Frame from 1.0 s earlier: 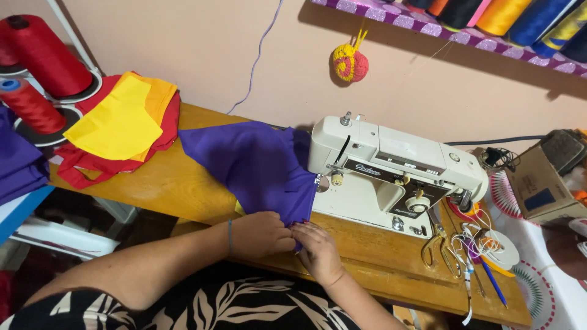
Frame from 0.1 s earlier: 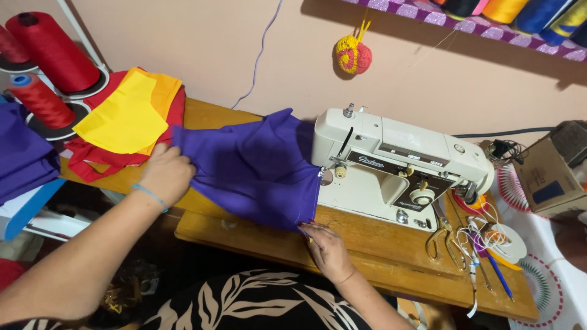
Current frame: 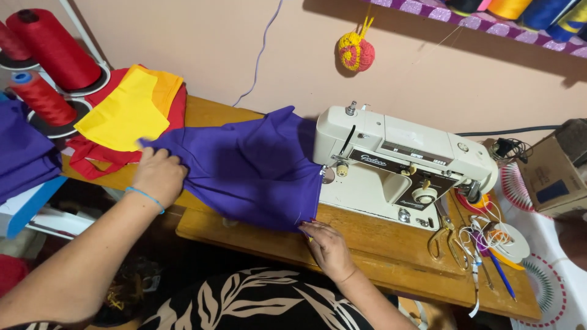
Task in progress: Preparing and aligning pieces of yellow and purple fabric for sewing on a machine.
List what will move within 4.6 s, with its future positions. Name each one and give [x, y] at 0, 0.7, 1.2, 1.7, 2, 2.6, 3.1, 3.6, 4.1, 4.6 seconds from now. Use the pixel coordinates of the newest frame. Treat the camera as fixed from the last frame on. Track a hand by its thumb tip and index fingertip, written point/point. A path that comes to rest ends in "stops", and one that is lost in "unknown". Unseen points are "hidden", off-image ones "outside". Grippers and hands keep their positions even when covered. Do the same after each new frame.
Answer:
purple fabric piece: [249, 171] [243, 171] [249, 164] [245, 163] [242, 164] [239, 167] stops
left hand: [178, 175]/[180, 178] [312, 190]/[313, 175] [300, 164]/[302, 152] [316, 214]/[321, 188] [314, 219]/[321, 191] [312, 221]/[320, 193] [308, 234]/[313, 195] [308, 235]/[313, 195] [308, 232]/[314, 192] [308, 231]/[314, 190]
right hand: [309, 236]/[300, 228] [310, 244]/[303, 238] [307, 243]/[302, 237] [301, 245]/[300, 240] [302, 252]/[300, 248] [326, 283]/[324, 284] [386, 238]/[385, 237] [382, 230]/[386, 231] stops

